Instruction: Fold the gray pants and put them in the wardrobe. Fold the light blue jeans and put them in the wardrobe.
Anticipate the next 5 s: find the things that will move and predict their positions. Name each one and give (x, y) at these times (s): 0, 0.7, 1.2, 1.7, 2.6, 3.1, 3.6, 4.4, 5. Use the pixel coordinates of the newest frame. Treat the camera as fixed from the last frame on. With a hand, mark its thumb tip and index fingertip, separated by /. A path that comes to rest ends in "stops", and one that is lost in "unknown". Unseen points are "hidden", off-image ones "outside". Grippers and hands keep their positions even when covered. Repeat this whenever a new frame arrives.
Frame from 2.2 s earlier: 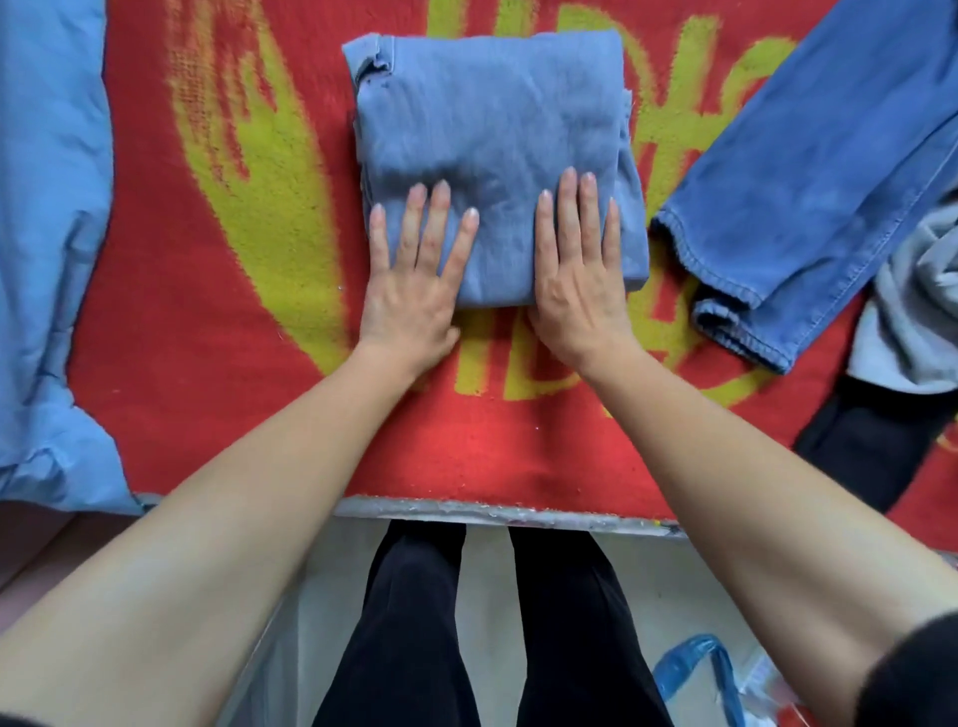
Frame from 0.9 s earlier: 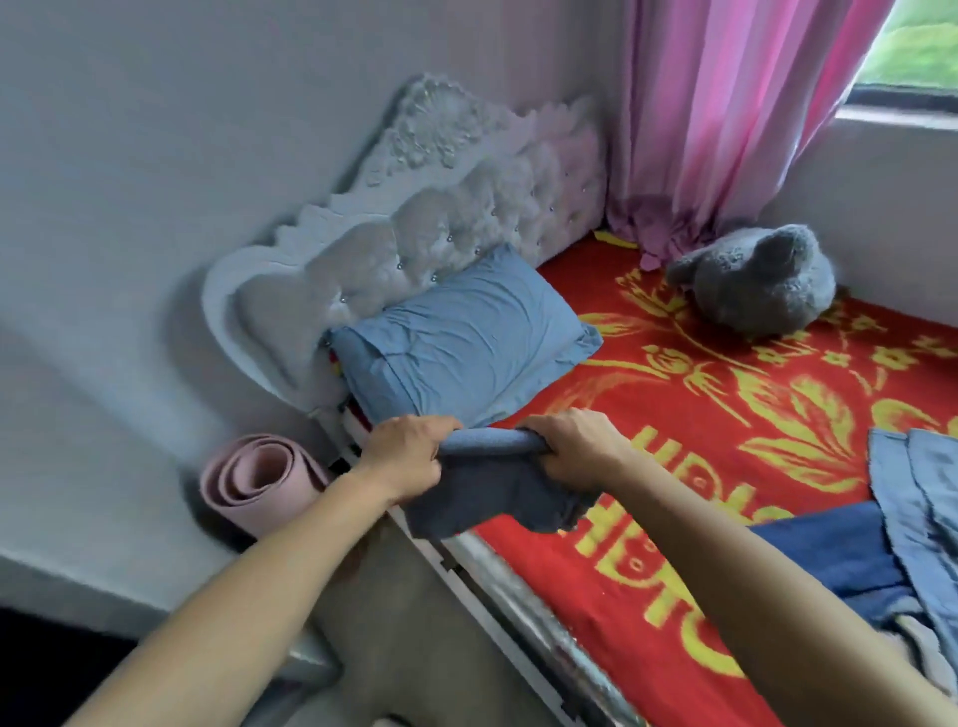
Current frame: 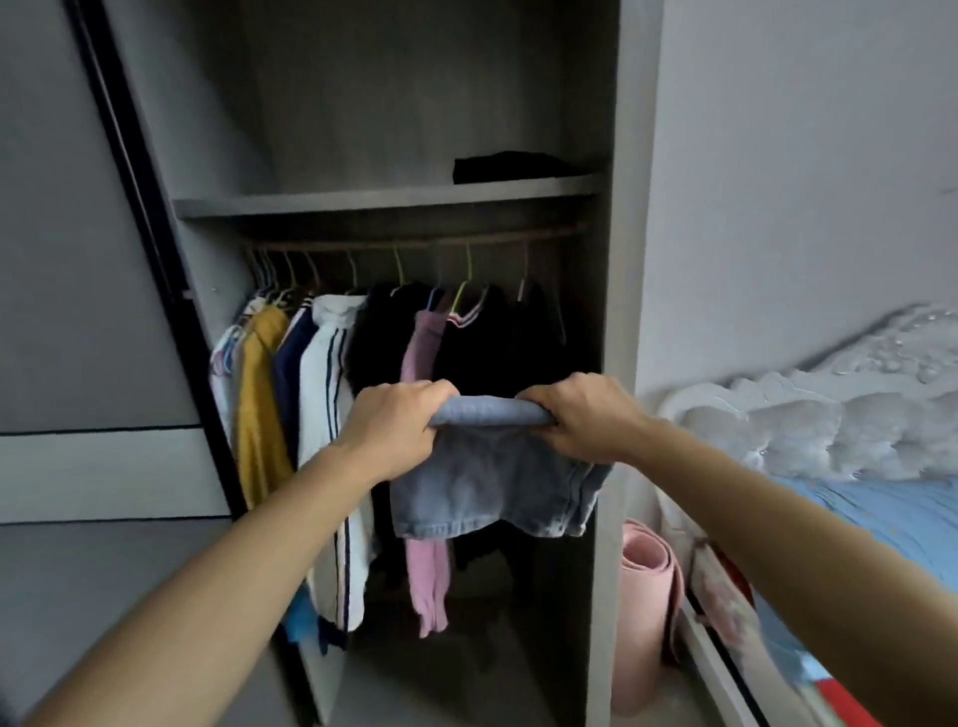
gray-blue denim pants: (491, 465) (374, 44) (372, 168) (356, 167) (370, 175) (377, 175) (373, 178) hidden hidden
left hand: (435, 424)/(456, 398) outside (356, 180)/(358, 153) (332, 163)/(338, 140) (362, 180)/(353, 180) (363, 179)/(372, 179) (362, 129)/(354, 100) outside outside
right hand: (533, 423)/(516, 405) outside (401, 177)/(403, 160) (391, 167)/(397, 162) (422, 174)/(407, 176) (429, 180)/(409, 183) (439, 136)/(456, 105) outside unknown

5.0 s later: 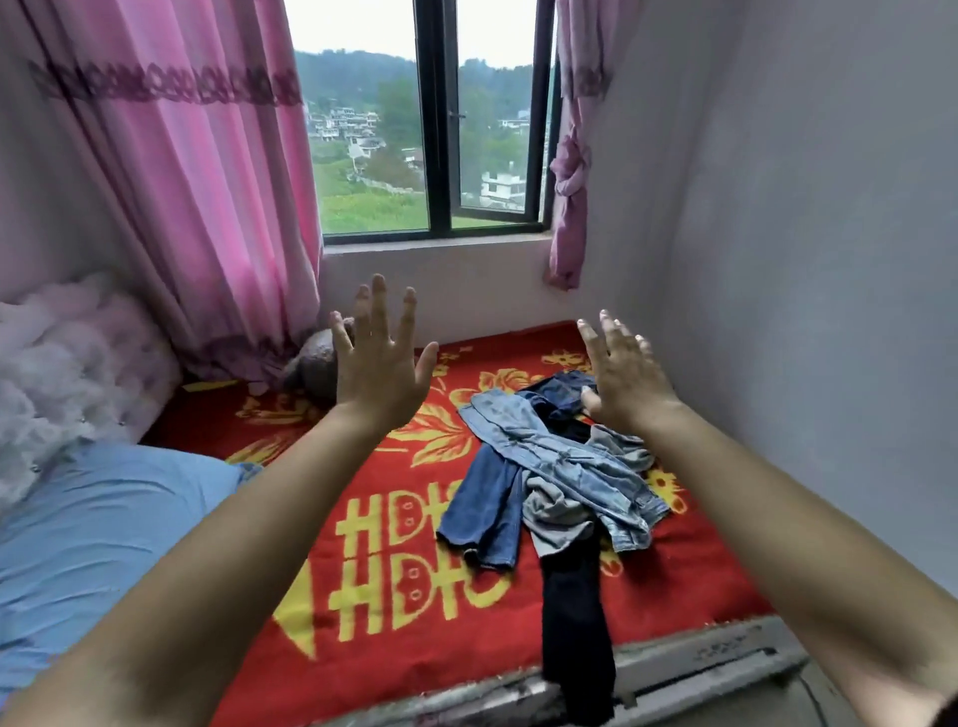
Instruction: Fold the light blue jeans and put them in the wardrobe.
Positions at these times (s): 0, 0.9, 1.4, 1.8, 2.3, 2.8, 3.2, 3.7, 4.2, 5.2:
light blue ripped jeans: (561, 465) (561, 465) (561, 465) (566, 473) (562, 469) (526, 474) (477, 451) (457, 384) (425, 319) (423, 355)
left hand: (433, 346)/(405, 291) (533, 440)/(516, 415) (607, 517)/(615, 490) (569, 520)/(570, 510) (587, 522)/(578, 512) (470, 515)/(460, 496) (450, 457)/(432, 439) (364, 323)/(367, 324) (325, 181)/(340, 176) (310, 248)/(328, 242)
right hand: (585, 388)/(586, 319) (619, 470)/(627, 449) (670, 520)/(675, 522) (642, 532)/(645, 505) (629, 525)/(639, 526) (573, 553)/(573, 543) (539, 412)/(527, 401) (526, 301)/(520, 295) (508, 186)/(501, 186) (508, 231)/(488, 227)

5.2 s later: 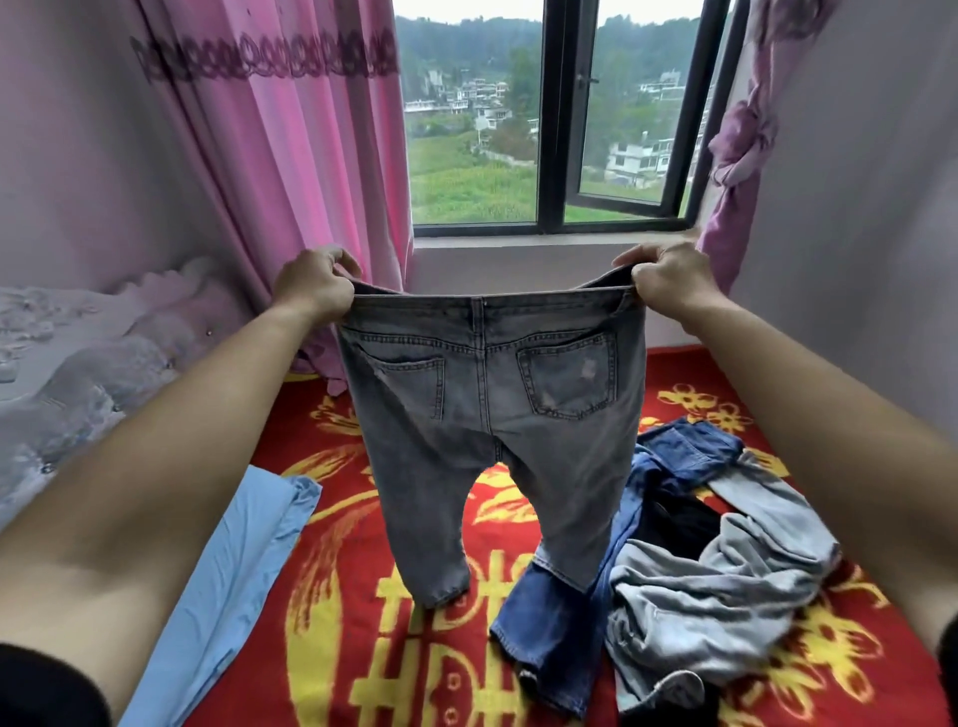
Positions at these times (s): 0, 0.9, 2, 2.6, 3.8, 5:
light blue ripped jeans: (491, 427) (499, 497) (439, 341) (424, 474) (471, 679) (406, 641)
left hand: (329, 291)/(358, 281) (361, 404)/(384, 390) (309, 248)/(317, 236) (313, 516)/(325, 498) outside outside
right hand: (646, 275)/(612, 265) (640, 399)/(608, 397) (547, 219)/(540, 208) (543, 466)/(538, 455) (586, 661)/(581, 663) (369, 691)/(371, 667)

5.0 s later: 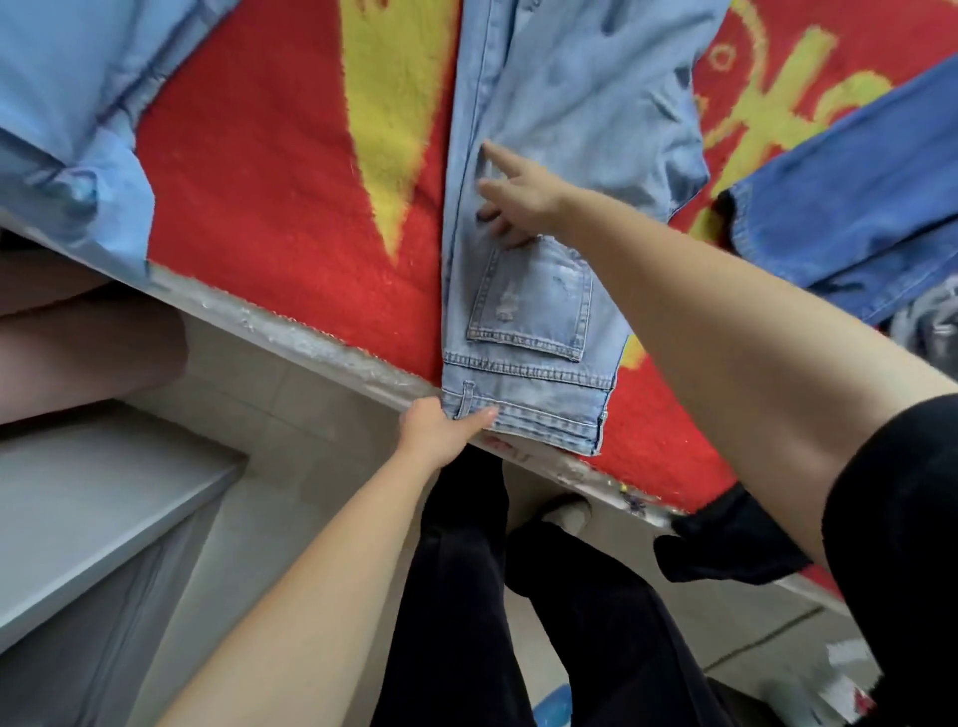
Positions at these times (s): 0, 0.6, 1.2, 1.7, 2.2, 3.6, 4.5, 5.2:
light blue ripped jeans: (576, 135) (578, 93) outside outside (561, 66) (562, 196) (570, 232) (551, 242)
left hand: (500, 406)/(466, 414) outside outside outside outside (483, 387)/(459, 403) (481, 319)/(453, 281) (481, 295)/(464, 314)
right hand: (483, 185)/(489, 147) outside outside outside outside (579, 399)/(601, 419) (643, 297)/(655, 265) (617, 298)/(608, 271)

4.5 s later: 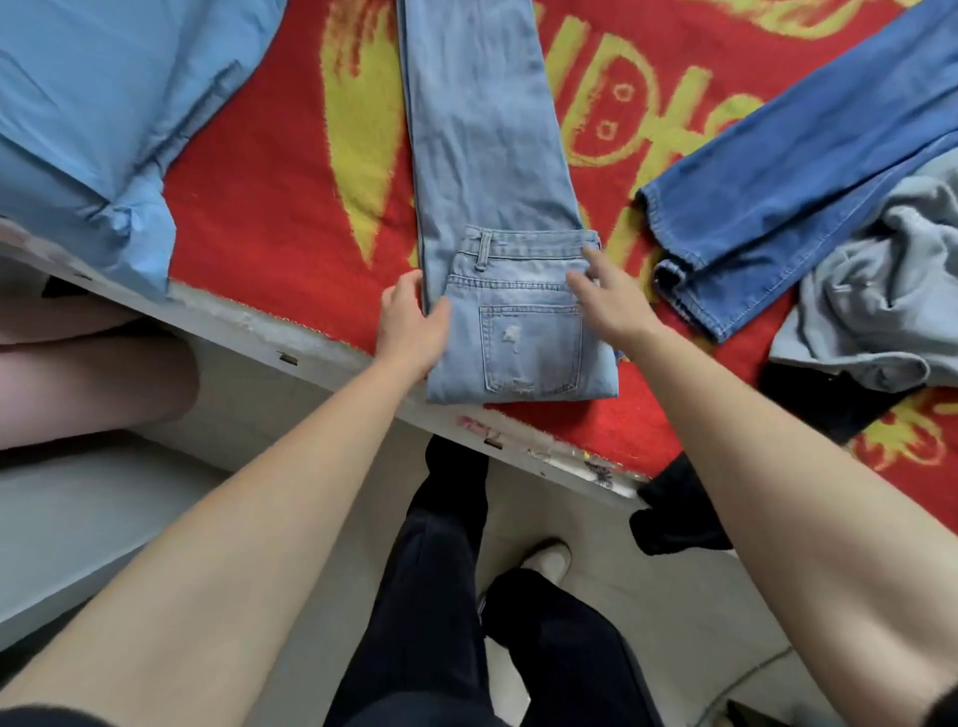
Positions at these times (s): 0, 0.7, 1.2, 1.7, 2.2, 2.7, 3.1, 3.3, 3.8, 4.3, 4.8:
light blue ripped jeans: (506, 225) (500, 242) (501, 249) (516, 307) (497, 217) (494, 218) (503, 206) (503, 209) (501, 184) (509, 240) (517, 246)
left hand: (437, 298)/(415, 272) (442, 288)/(431, 306) (466, 305)/(484, 254) (490, 352)/(525, 342) (398, 198)/(441, 248) (438, 219)/(413, 242) (427, 57)/(408, 67) (439, 53)/(427, 59) (436, 70)/(452, 57) (469, 255)/(478, 259) (475, 231)/(462, 192)
right hand: (569, 271)/(582, 250) (555, 280)/(547, 261) (531, 383)/(525, 329) (567, 437)/(550, 396) (506, 207)/(519, 173) (508, 226)/(525, 193) (527, 66)/(556, 45) (492, 30)/(511, 43) (561, 40)/(546, 37) (543, 247)/(541, 248) (527, 211)/(520, 139)

